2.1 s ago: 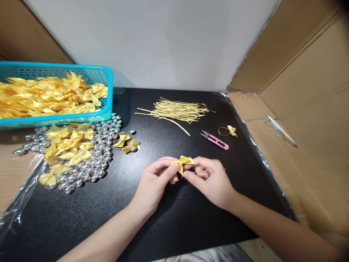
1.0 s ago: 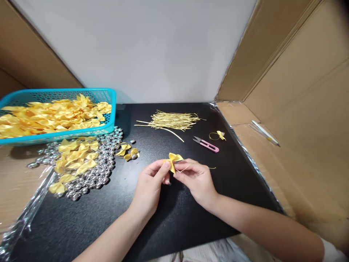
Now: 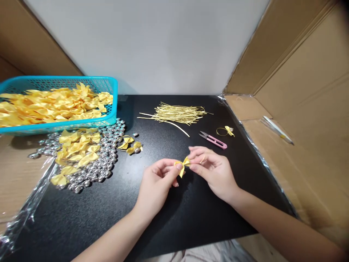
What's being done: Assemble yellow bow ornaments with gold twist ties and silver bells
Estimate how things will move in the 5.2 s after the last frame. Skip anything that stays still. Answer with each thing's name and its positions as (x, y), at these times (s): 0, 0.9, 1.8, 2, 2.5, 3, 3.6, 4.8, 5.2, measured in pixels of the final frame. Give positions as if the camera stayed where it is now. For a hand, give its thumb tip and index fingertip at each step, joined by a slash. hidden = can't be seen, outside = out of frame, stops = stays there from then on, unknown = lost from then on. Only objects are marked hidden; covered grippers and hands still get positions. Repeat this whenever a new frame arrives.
yellow ribbon bow: (183, 164) (181, 167) (181, 168) (181, 168) (181, 167) (181, 168) (180, 170) (177, 164) (173, 166)
thin gold tie: (202, 160) (202, 158) (202, 160) (203, 160) (202, 161) (202, 165) (203, 169) (203, 148) (199, 155)
left hand: (185, 165)/(182, 166) (182, 165)/(181, 169) (182, 165)/(181, 170) (182, 165)/(180, 170) (182, 165)/(180, 169) (183, 166)/(181, 171) (183, 167)/(182, 170) (175, 162)/(169, 163) (179, 169)/(184, 164)
right hand: (188, 165)/(191, 165) (187, 165)/(191, 167) (189, 167)/(188, 171) (188, 169)/(188, 171) (190, 168)/(188, 171) (190, 170)/(184, 174) (190, 175)/(178, 176) (195, 158)/(191, 154) (186, 170)/(182, 160)

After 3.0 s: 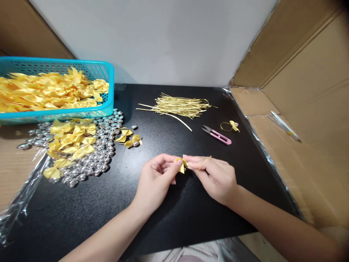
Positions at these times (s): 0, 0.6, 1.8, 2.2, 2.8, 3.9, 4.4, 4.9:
yellow ribbon bow: (183, 164) (182, 166) (178, 159) (174, 161) (143, 141) (170, 151) (199, 156) (183, 160)
thin gold tie: (206, 161) (207, 166) (207, 144) (203, 151) (188, 152) (208, 140) (207, 146) (205, 148)
left hand: (186, 162)/(182, 166) (185, 163)/(184, 166) (176, 157)/(170, 158) (181, 164)/(186, 160) (150, 146)/(153, 151) (172, 163)/(182, 161) (181, 165)/(187, 169) (182, 160)/(182, 166)
right hand: (192, 166)/(187, 171) (193, 171)/(181, 172) (199, 153)/(195, 150) (189, 167)/(185, 155) (194, 152)/(195, 156) (204, 152)/(200, 155) (202, 162)/(197, 160) (191, 171)/(180, 164)

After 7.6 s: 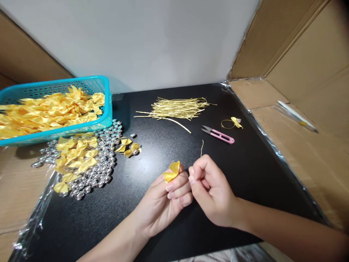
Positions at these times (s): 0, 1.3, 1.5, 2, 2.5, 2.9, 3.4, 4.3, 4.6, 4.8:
yellow ribbon bow: (172, 172) (174, 172) (174, 172) (175, 173) (176, 174) (176, 177) (179, 182) (188, 187) (187, 184) (187, 183)
thin gold tie: (202, 150) (201, 151) (200, 151) (200, 152) (200, 154) (200, 156) (198, 159) (196, 154) stops
left hand: (183, 173)/(181, 172) (185, 171)/(176, 180) (186, 171)/(175, 180) (185, 167)/(177, 178) (185, 169)/(179, 181) (185, 173)/(178, 184) (181, 176)/(183, 186) (186, 194)/(189, 185) (184, 188)/(187, 183) (185, 186)/(187, 182)
right hand: (192, 182)/(197, 184) (191, 180)/(198, 184) (192, 180)/(198, 184) (192, 181)/(199, 185) (191, 180)/(200, 187) (191, 182)/(200, 192) (194, 186)/(200, 197) (189, 183)/(187, 186) stops

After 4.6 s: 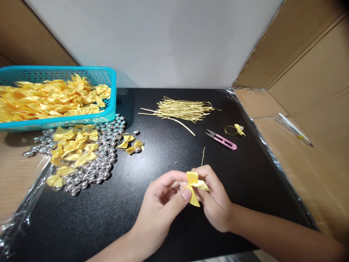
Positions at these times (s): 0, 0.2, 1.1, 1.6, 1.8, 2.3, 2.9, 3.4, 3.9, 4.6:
yellow ribbon bow: (194, 187) (193, 186) (183, 179) (186, 178) (186, 178) (187, 180) (185, 175) (184, 173) (188, 180) (187, 178)
left hand: (192, 191)/(194, 186) (193, 189)/(194, 185) (184, 181)/(180, 168) (184, 179)/(187, 179) (184, 178)/(190, 177) (188, 179)/(193, 172) (185, 175)/(190, 166) (185, 177)/(190, 169) (190, 182)/(194, 172) (190, 181)/(192, 171)

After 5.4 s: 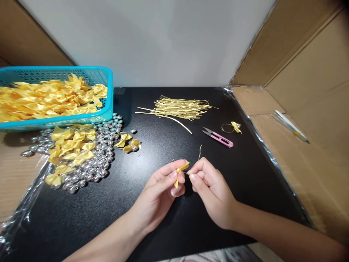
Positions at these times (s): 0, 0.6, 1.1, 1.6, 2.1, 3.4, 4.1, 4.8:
yellow ribbon bow: (180, 172) (182, 174) (183, 174) (184, 175) (184, 173) (183, 173) (184, 175) (189, 180)
left hand: (181, 173)/(186, 164) (182, 174)/(186, 166) (184, 176)/(187, 167) (184, 178)/(187, 169) (184, 174)/(187, 165) (182, 173)/(187, 165) (184, 175)/(189, 166) (188, 181)/(194, 173)

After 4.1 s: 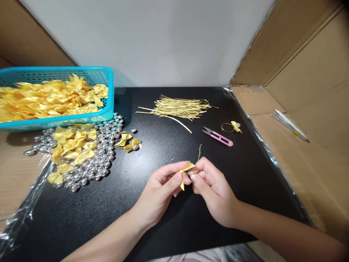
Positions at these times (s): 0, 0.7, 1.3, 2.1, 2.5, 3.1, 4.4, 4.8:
yellow ribbon bow: (184, 173) (189, 178) (188, 177) (188, 177) (188, 176) (183, 173) (181, 172) (184, 171)
left hand: (184, 173)/(189, 165) (188, 179)/(194, 172) (187, 180)/(193, 171) (187, 181)/(190, 169) (186, 178)/(187, 169) (182, 179)/(182, 171) (180, 170)/(185, 168) (182, 175)/(189, 172)
right hand: (193, 174)/(192, 182) (193, 176)/(194, 185) (194, 176)/(195, 184) (191, 176)/(190, 183) (191, 174)/(190, 182) (187, 174)/(184, 175) (179, 176)/(179, 186) (181, 173)/(176, 169)

